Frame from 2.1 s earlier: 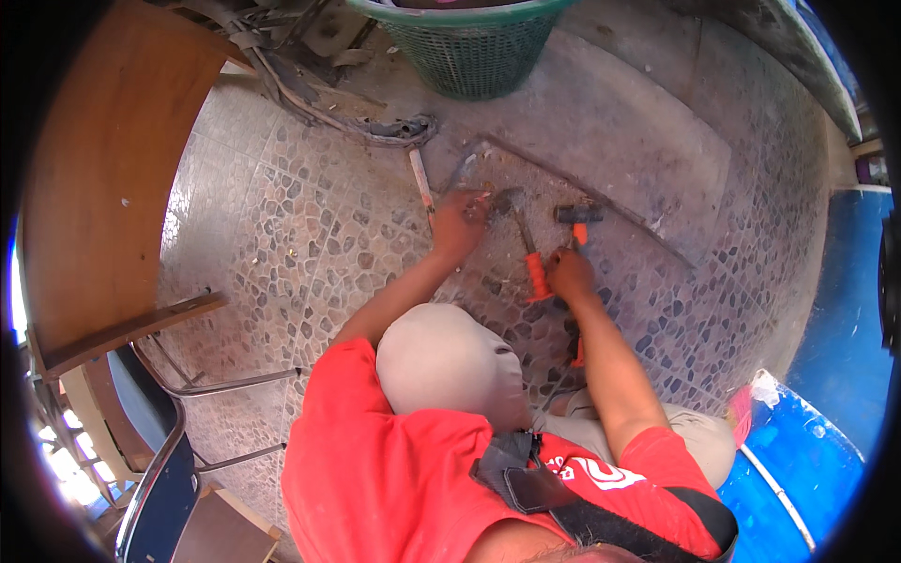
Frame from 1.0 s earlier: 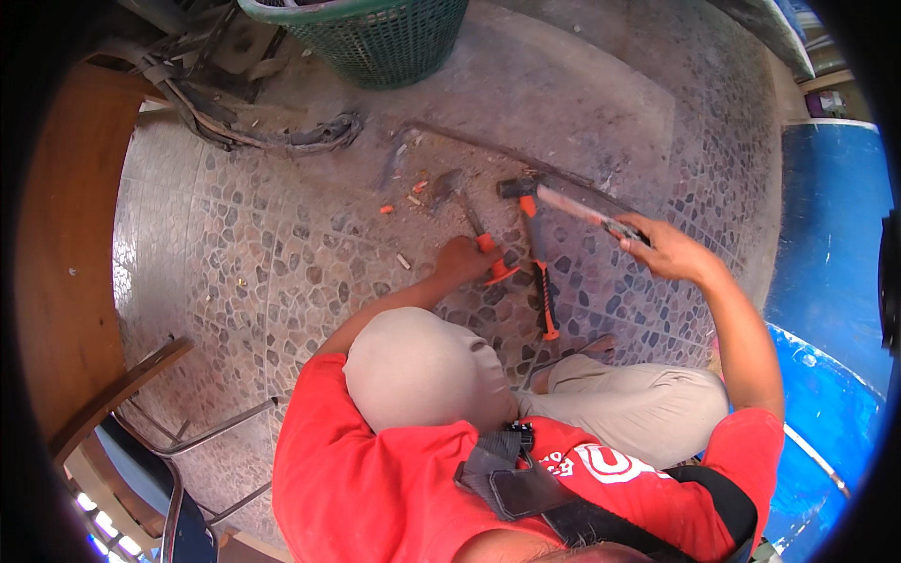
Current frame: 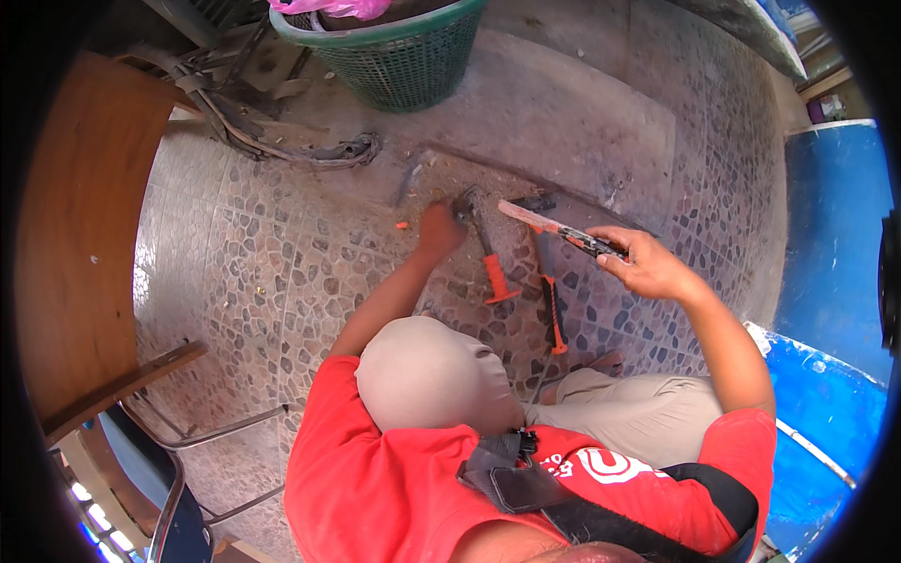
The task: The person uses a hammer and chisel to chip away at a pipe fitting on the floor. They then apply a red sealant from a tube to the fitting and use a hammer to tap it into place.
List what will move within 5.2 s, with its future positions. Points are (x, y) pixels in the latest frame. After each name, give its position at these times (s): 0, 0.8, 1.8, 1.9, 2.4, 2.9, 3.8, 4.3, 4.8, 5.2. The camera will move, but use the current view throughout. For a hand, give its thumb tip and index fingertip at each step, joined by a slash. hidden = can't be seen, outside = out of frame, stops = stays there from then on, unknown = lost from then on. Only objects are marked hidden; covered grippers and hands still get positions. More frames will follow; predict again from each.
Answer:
metal claw hammer head: (463, 205) (480, 180) (471, 178) (469, 178) (465, 183) (473, 190) (484, 187) (486, 197) (461, 200) (456, 202)
left hand: (462, 224)/(455, 196) (498, 215)/(497, 189) (483, 200)/(486, 186) (480, 202)/(483, 188) (478, 196)/(478, 183) (482, 207)/(478, 186) (486, 217)/(487, 200) (498, 227)/(499, 189) (495, 221)/(483, 176) (492, 217)/(487, 178)
right hand: (603, 258)/(589, 234) (610, 257)/(597, 227) (617, 254)/(606, 224) (616, 253)/(603, 229) (607, 253)/(598, 225) (596, 253)/(581, 251) (582, 264)/(579, 242) (585, 259)/(599, 242) (588, 255)/(603, 243) (595, 251)/(610, 243)

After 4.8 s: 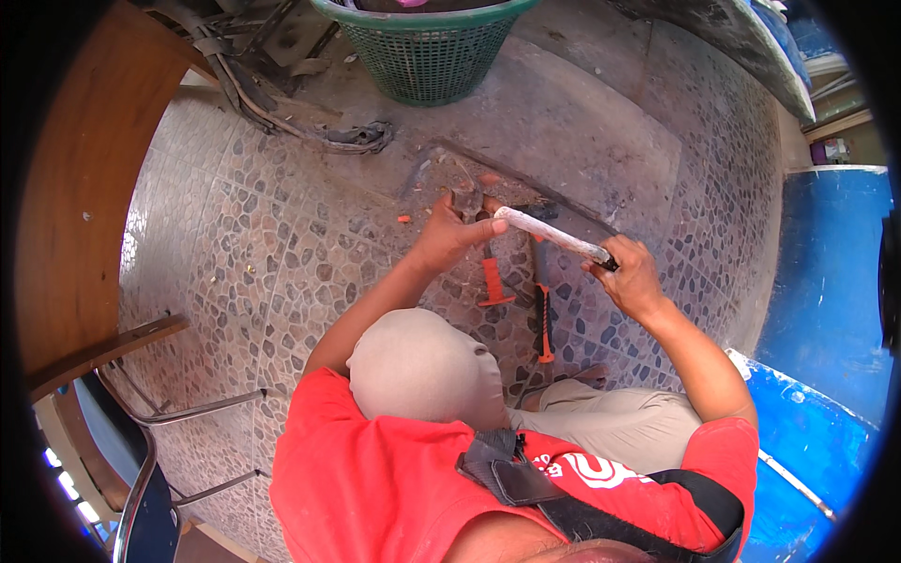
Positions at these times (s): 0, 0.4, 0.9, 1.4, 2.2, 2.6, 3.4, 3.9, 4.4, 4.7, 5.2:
worn white-pink hammer handle with black grip: (558, 238) (563, 240) (566, 236) (555, 234) (553, 253) (591, 216) (601, 214) (573, 239) (555, 250) (546, 246) (541, 246)
left hand: (502, 224)/(493, 179) (500, 220)/(497, 181) (494, 217)/(491, 178) (496, 210)/(489, 181) (486, 219)/(480, 195) (478, 211)/(479, 190) (481, 214)/(479, 187) (484, 205)/(477, 186) (487, 208)/(479, 183) (491, 212)/(481, 187) (491, 215)/(486, 195)
right hand: (587, 267)/(602, 257) (593, 264)/(609, 258) (611, 255)/(616, 241) (581, 278)/(585, 248) (582, 287)/(582, 256) (609, 230)/(583, 238) (625, 220)/(587, 231) (599, 244)/(576, 268) (578, 261)/(568, 282) (569, 267)/(559, 267) (564, 273)/(554, 264)

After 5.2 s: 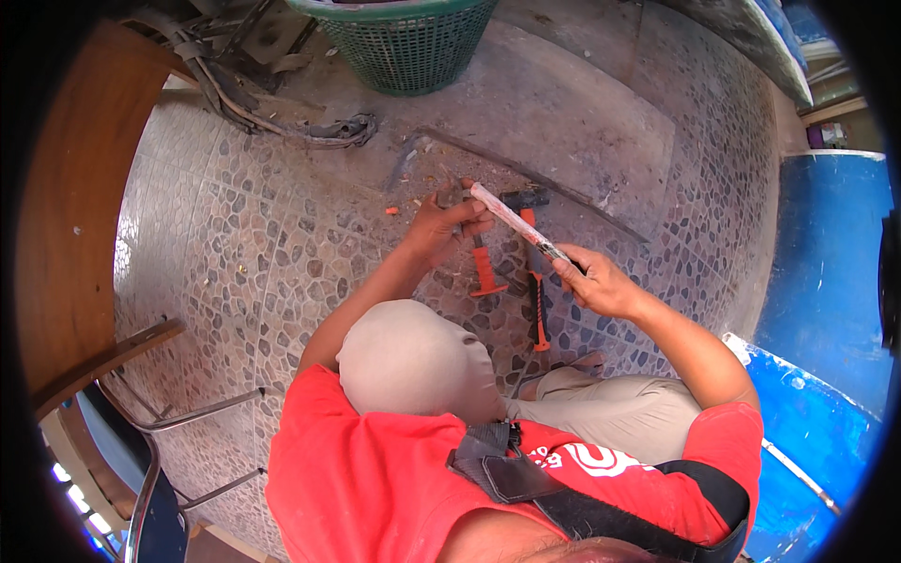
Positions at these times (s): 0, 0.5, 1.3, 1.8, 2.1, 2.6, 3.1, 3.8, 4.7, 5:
worn white-pink hammer handle with black grip: (531, 234) (528, 232) (540, 245) (528, 234) (525, 234) (524, 227) (577, 206) (541, 238) (538, 243) (539, 234)
metal claw hammer head: (450, 194) (447, 191) (452, 190) (450, 190) (454, 193) (459, 205) (430, 182) (452, 185) (469, 207) (461, 197)
left hand: (478, 204)/(473, 184) (473, 203)/(470, 178) (479, 200)/(476, 177) (474, 202)/(474, 177) (472, 206)/(476, 176) (466, 199)/(481, 169) (445, 184)/(444, 167) (482, 199)/(472, 174) (480, 222)/(482, 207) (486, 211)/(482, 194)
right hand: (555, 262)/(545, 252) (552, 258)/(542, 254) (561, 256)/(539, 272) (550, 264)/(542, 263) (548, 264)/(543, 264) (552, 255)/(547, 242) (590, 224)/(588, 237) (562, 256)/(551, 269) (559, 264)/(569, 275) (561, 255)/(569, 274)

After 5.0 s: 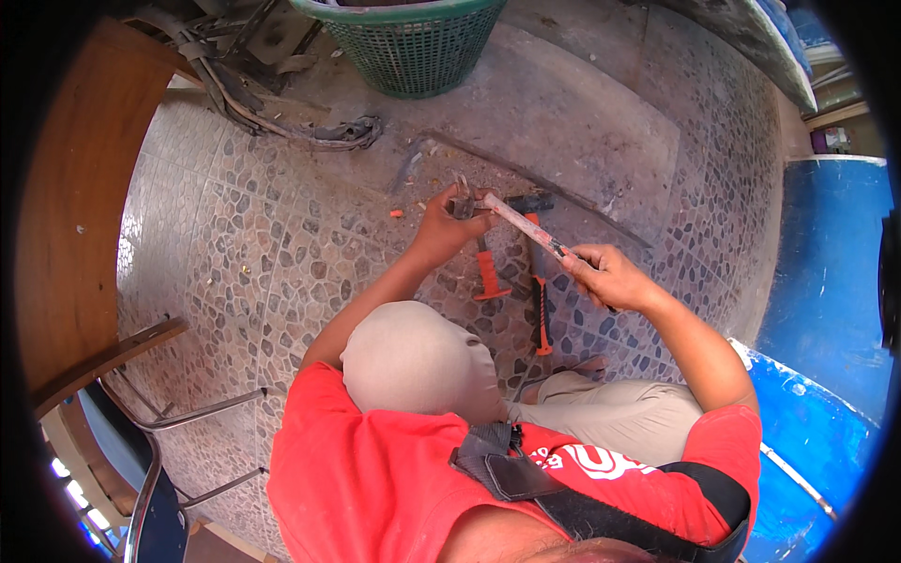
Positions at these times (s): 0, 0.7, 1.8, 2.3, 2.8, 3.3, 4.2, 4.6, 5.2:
metal claw hammer head: (466, 201) (478, 215) (475, 214) (473, 213) (470, 207) (467, 200) (465, 201) (463, 197) (456, 193)
left hand: (491, 215)/(487, 198) (499, 235)/(488, 212) (496, 231)/(493, 213) (496, 231)/(495, 215) (494, 222)/(491, 205) (497, 210)/(488, 200) (489, 214)/(486, 205) (484, 208)/(480, 195) (482, 203)/(476, 188)
right hand: (565, 260)/(573, 279) (565, 271)/(571, 266) (561, 272)/(566, 269) (559, 273)/(564, 274) (559, 270)/(565, 269) (556, 276)/(558, 256) (553, 278)/(557, 242) (550, 276)/(547, 253) (557, 272)/(559, 241)

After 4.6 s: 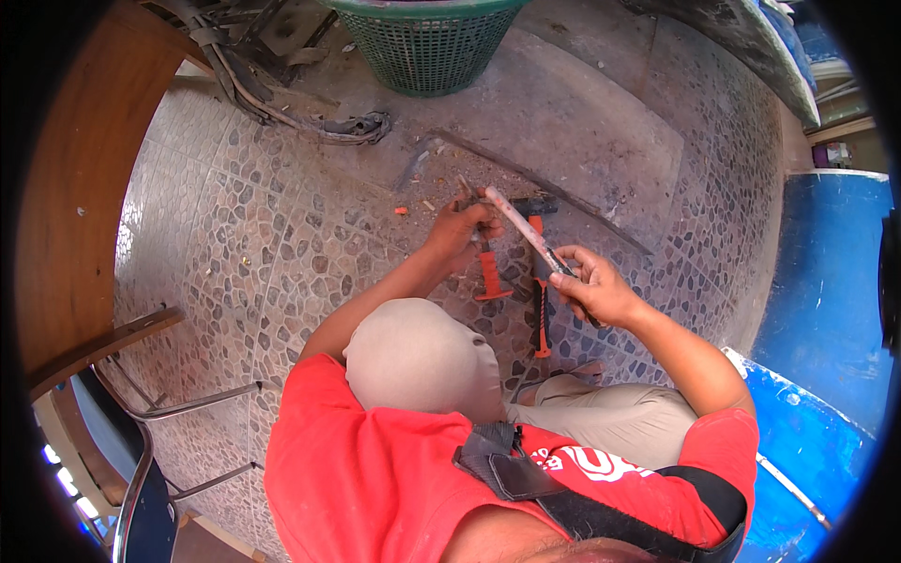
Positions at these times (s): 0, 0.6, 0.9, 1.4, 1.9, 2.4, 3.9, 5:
worn white-pink hammer handle with black grip: (541, 246) (540, 235) (539, 230) (538, 230) (540, 229) (538, 238) (533, 241) (521, 258)
metal claw hammer head: (469, 197) (462, 193) (460, 193) (458, 193) (460, 192) (451, 190) (465, 194) (481, 208)
left hand: (489, 208)/(485, 196) (488, 203)/(482, 189) (484, 203)/(478, 189) (483, 202)/(478, 186) (486, 202)/(478, 185) (476, 197)/(471, 188) (485, 208)/(484, 196) (501, 212)/(504, 201)
right hand: (553, 278)/(550, 256) (561, 274)/(563, 244) (567, 271)/(568, 236) (566, 273)/(567, 236) (565, 271)/(567, 235) (558, 270)/(550, 255) (547, 285)/(552, 240) (532, 281)/(535, 258)

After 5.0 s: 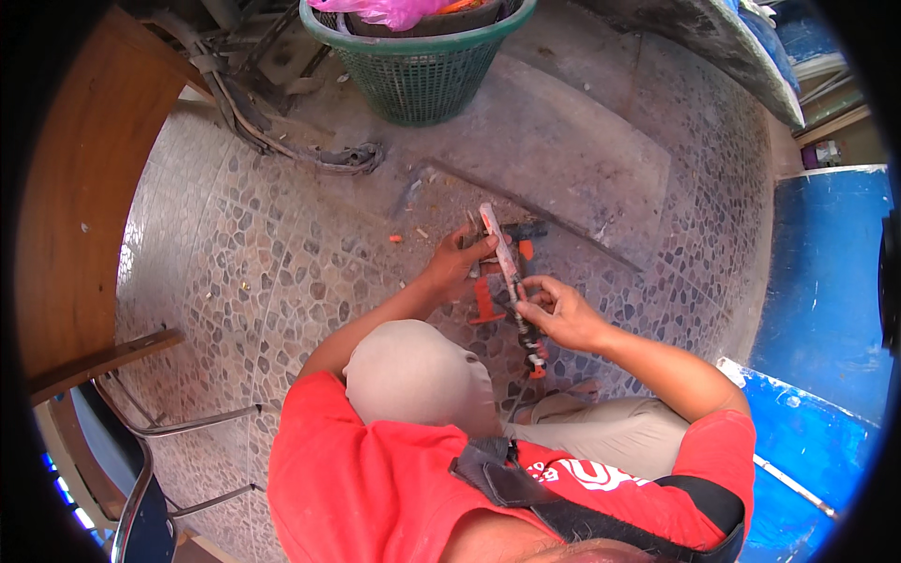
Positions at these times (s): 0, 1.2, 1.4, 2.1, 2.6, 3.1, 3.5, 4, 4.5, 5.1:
worn white-pink hammer handle with black grip: (512, 281) (473, 271) (475, 270) (475, 270) (467, 267) (469, 265) (470, 265) (471, 267) stops
metal claw hammer head: (473, 234) (466, 232) (468, 232) (465, 233) (459, 233) (466, 238) (455, 229) (462, 232) stops
right hand: (523, 304)/(527, 281) (503, 222)/(497, 209) (509, 221)/(501, 208) (501, 223)/(497, 208) (498, 217)/(499, 214) (500, 222)/(499, 229) (528, 205)/(525, 211) (502, 218)/(501, 210) (504, 220)/(505, 217) (522, 207)/(532, 206)

